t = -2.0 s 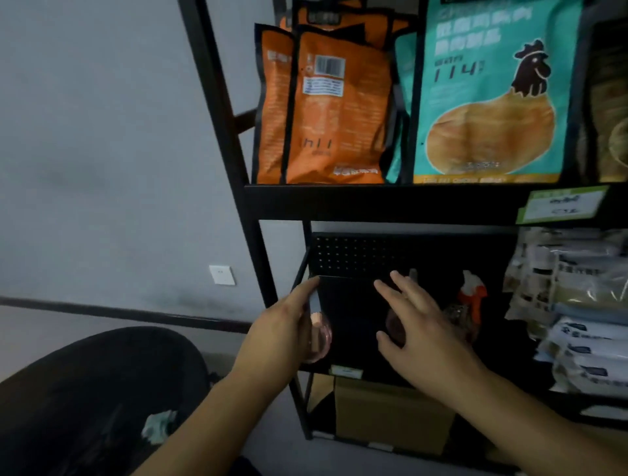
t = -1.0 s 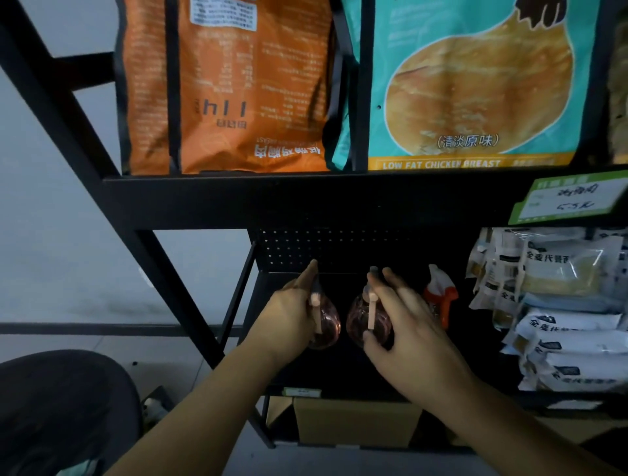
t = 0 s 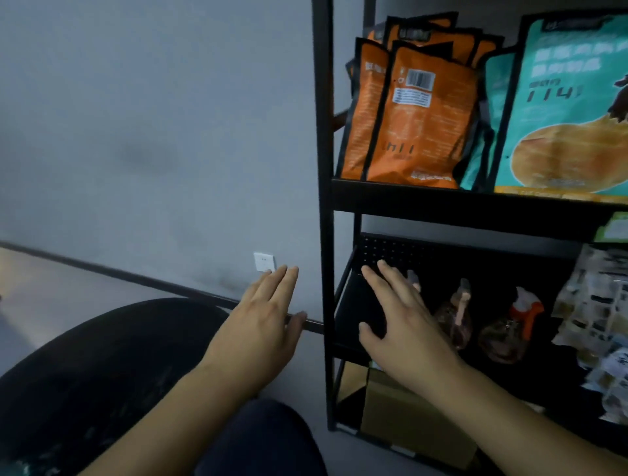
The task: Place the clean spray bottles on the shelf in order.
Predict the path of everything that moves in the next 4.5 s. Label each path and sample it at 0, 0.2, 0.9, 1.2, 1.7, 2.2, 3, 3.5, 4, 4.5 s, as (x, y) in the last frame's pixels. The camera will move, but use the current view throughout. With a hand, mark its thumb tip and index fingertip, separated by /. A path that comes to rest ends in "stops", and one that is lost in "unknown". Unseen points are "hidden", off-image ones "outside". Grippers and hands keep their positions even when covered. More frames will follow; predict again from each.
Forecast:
teal spray bottle with white trigger: hidden outside outside outside outside outside outside outside (156, 337) (340, 322)
left hand: (305, 306)/(293, 255) (246, 315)/(230, 262) (12, 398)/outside outside outside outside outside outside/(1, 315) (158, 303)/(172, 257) (327, 291)/(343, 255)
right hand: (361, 318)/(367, 261) (308, 326)/(311, 266) (100, 380)/(91, 317) (43, 399)/(31, 340) (16, 414)/(5, 362) (20, 407)/(15, 354) (45, 399)/(40, 348) (110, 353)/(104, 296) (253, 330)/(256, 266) (398, 322)/(408, 265)

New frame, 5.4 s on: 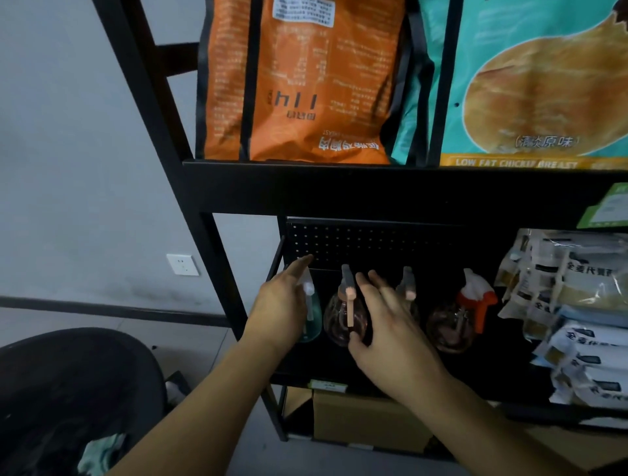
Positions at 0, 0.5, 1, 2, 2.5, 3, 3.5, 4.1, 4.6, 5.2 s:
pink spray bottle with peach trigger: (345, 313) (345, 313) (344, 313) (336, 304) (334, 301) (331, 301) (337, 302) stops
teal spray bottle with white trigger: (310, 310) (308, 305) (308, 300) (301, 291) (300, 288) (297, 286) (299, 299) stops
pink spray bottle with peach trigger: (408, 302) (408, 302) (408, 302) (408, 302) (408, 302) (408, 302) (408, 302) (408, 302) (408, 318) (407, 311)
spray bottle with red trigger: (458, 320) (458, 320) (458, 320) (458, 320) (458, 320) (458, 320) (458, 320) (458, 320) (460, 322) (444, 315)
left hand: (284, 291)/(302, 248) (287, 297)/(286, 239) (308, 311)/(293, 266) (296, 297)/(280, 268) (294, 297)/(282, 273) (299, 304)/(271, 266) (314, 332)/(284, 273) (392, 359)/(365, 296) (413, 342)/(388, 289) (411, 308)/(394, 279)
right hand: (350, 330)/(364, 268) (347, 330)/(362, 269) (346, 330)/(359, 280) (333, 317)/(340, 272) (331, 315)/(340, 275) (326, 328)/(342, 269) (342, 354)/(367, 283) (446, 382)/(490, 317) (467, 356)/(503, 306) (445, 325)/(464, 291)

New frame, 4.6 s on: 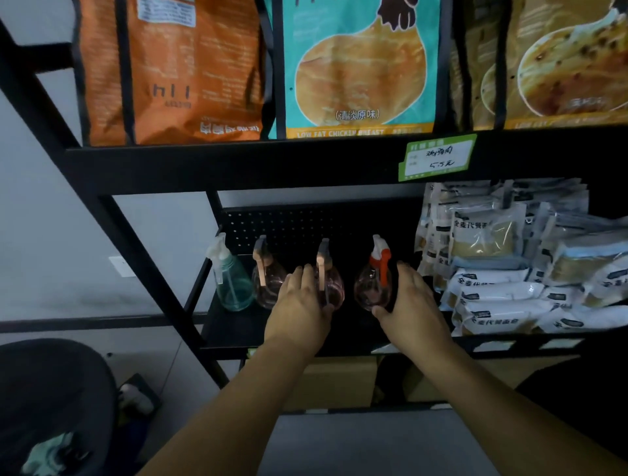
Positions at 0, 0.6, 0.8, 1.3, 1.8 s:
pink spray bottle with peach trigger: (329, 283) (331, 279) (325, 276) (318, 274) (317, 273)
spray bottle with red trigger: (375, 282) (365, 279) (358, 276) (350, 274) (349, 273)
left hand: (329, 301)/(306, 259) (329, 274)/(315, 251) (323, 271)/(311, 245) (310, 273)/(301, 242) (312, 272)/(300, 242)
right hand: (374, 307)/(400, 261) (360, 285)/(374, 254) (353, 282)/(367, 259) (344, 281)/(359, 255) (343, 282)/(356, 255)

